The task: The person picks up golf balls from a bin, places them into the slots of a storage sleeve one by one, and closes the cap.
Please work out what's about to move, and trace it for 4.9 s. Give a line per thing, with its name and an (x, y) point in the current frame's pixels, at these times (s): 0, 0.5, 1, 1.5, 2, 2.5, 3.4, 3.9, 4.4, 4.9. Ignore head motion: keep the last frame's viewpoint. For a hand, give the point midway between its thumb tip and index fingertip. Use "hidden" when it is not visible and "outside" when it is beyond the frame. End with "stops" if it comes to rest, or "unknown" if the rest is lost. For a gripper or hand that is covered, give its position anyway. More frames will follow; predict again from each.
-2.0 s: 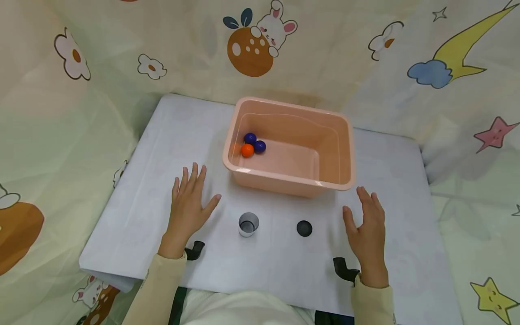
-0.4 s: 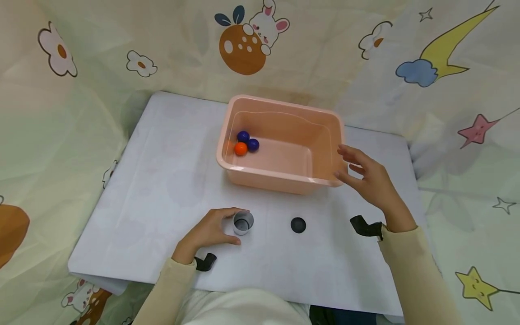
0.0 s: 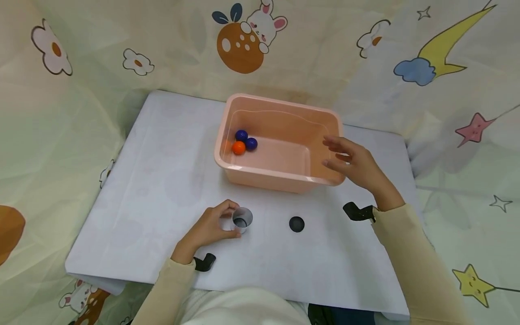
clear plastic tube sleeve: (241, 220) (236, 210) (232, 205) (229, 204) (225, 202) (229, 204) (231, 205) (230, 206) (230, 205) (236, 202)
blue golf ball: (251, 144) (251, 144) (251, 144) (251, 144) (251, 144) (251, 144) (251, 144) (251, 145) (259, 142) (266, 138)
left hand: (242, 225) (237, 216) (232, 211) (227, 209) (223, 207) (227, 207) (230, 208) (230, 209) (230, 209) (234, 206)
right hand: (327, 150) (313, 145) (301, 137) (290, 133) (277, 131) (262, 136) (245, 139) (246, 143) (264, 147) (264, 141)

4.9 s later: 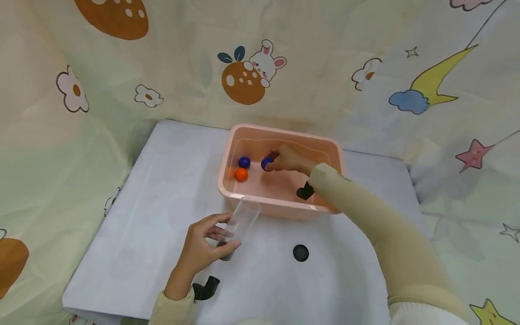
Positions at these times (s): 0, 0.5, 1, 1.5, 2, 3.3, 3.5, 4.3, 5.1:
clear plastic tube sleeve: (239, 227) (242, 226) (244, 226) stops
blue golf ball: (267, 164) (270, 162) (274, 166) (277, 174) (275, 188) (263, 211) (240, 245) stops
left hand: (237, 231) (241, 230) (242, 230) (246, 229) (249, 229) (249, 229) (249, 230) (245, 229) (245, 229)
right hand: (266, 165) (268, 163) (273, 167) (276, 174) (273, 188) (265, 203) (265, 203) (267, 160) (251, 167)

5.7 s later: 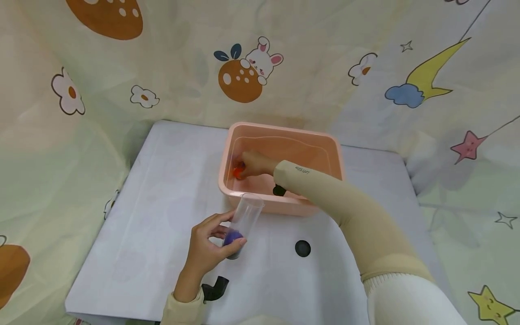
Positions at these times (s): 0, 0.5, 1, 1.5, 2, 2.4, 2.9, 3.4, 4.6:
clear plastic tube sleeve: (243, 226) (242, 226) (240, 226) (240, 226) (242, 226) (247, 227) (252, 225) (252, 224) (258, 223)
blue golf ball: (233, 240) (233, 240) (231, 240) (231, 240) (233, 241) (238, 240) (242, 240) (241, 238) (247, 237)
orange golf ball: (239, 173) (239, 173) (240, 176) (240, 179) (243, 177) (248, 173) (262, 167) (272, 162) (284, 173)
left hand: (242, 228) (241, 229) (240, 229) (239, 229) (242, 229) (246, 228) (251, 228) (250, 226) (257, 224)

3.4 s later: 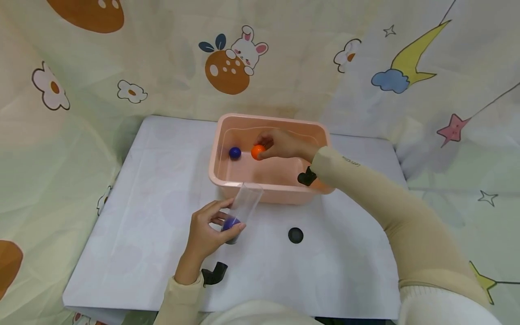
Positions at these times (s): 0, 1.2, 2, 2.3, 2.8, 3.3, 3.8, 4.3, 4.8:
orange golf ball: (258, 152) (269, 161) (268, 176) (266, 182) (265, 187) (249, 211) (247, 210) stops
right hand: (258, 153) (267, 161) (265, 178) (263, 183) (263, 183) (264, 175) (269, 147) (263, 134) (256, 131)

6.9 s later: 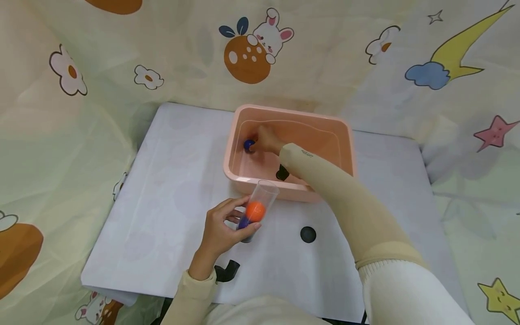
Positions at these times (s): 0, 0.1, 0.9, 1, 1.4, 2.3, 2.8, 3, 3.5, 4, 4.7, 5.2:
clear plastic tube sleeve: (257, 210) (257, 210) (256, 211) (256, 211) (258, 210) (264, 212) (266, 210) (267, 210) (266, 208) (268, 205) (273, 206) (274, 207)
blue golf ball: (246, 223) (246, 223) (245, 224) (245, 223) (247, 223) (254, 223) (256, 222) (256, 221) (256, 220) (258, 218) (262, 218) (265, 218)
orange golf ball: (255, 211) (255, 211) (255, 212) (255, 211) (256, 211) (263, 211) (265, 209) (266, 208) (265, 206) (266, 204) (271, 205) (273, 206)
blue golf ball: (249, 145) (249, 145) (248, 149) (248, 150) (251, 148) (269, 141) (276, 139) (278, 141) (286, 154) (291, 173) (291, 184) (284, 194)
left hand: (257, 213) (256, 213) (256, 213) (256, 213) (258, 213) (264, 213) (266, 211) (266, 211) (266, 207) (268, 204) (272, 207) (274, 208)
right hand: (244, 144) (245, 143) (247, 146) (245, 148) (247, 148) (268, 141) (276, 138) (277, 140) (285, 149) (291, 168) (290, 178) (293, 182)

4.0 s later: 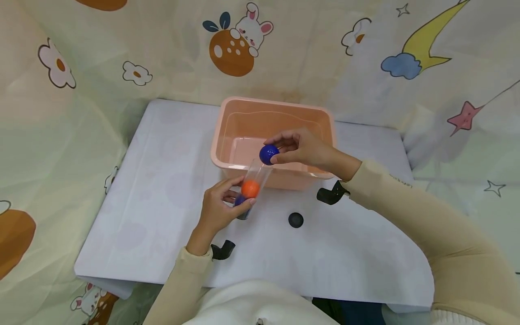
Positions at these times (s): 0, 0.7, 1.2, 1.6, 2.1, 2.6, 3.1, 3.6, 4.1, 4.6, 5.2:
clear plastic tube sleeve: (252, 190) (256, 190) (258, 192) (260, 194) (261, 196) (264, 197) (267, 199) stops
blue golf ball: (242, 202) (246, 202) (249, 203) (255, 204) hidden hidden hidden hidden hidden hidden hidden
orange golf ball: (250, 189) (254, 189) (257, 191) (259, 195) (261, 200) (263, 203) (267, 205) hidden hidden hidden hidden
blue golf ball: (269, 154) (268, 164) (264, 177) (264, 182) (263, 188) (266, 192) (269, 195) stops
round black cap: (296, 219) (296, 219) (296, 219) (296, 219) (296, 219) (296, 219) (296, 219) (297, 219) (297, 217) (298, 206) (293, 195)
left hand: (251, 189) (255, 191) (257, 193) (261, 195) (264, 199) (267, 201) (271, 203) stops
right hand: (272, 153) (271, 163) (273, 166) (284, 181) (297, 197) (301, 209) (300, 218) (299, 221) (299, 219) (300, 208) (295, 196)

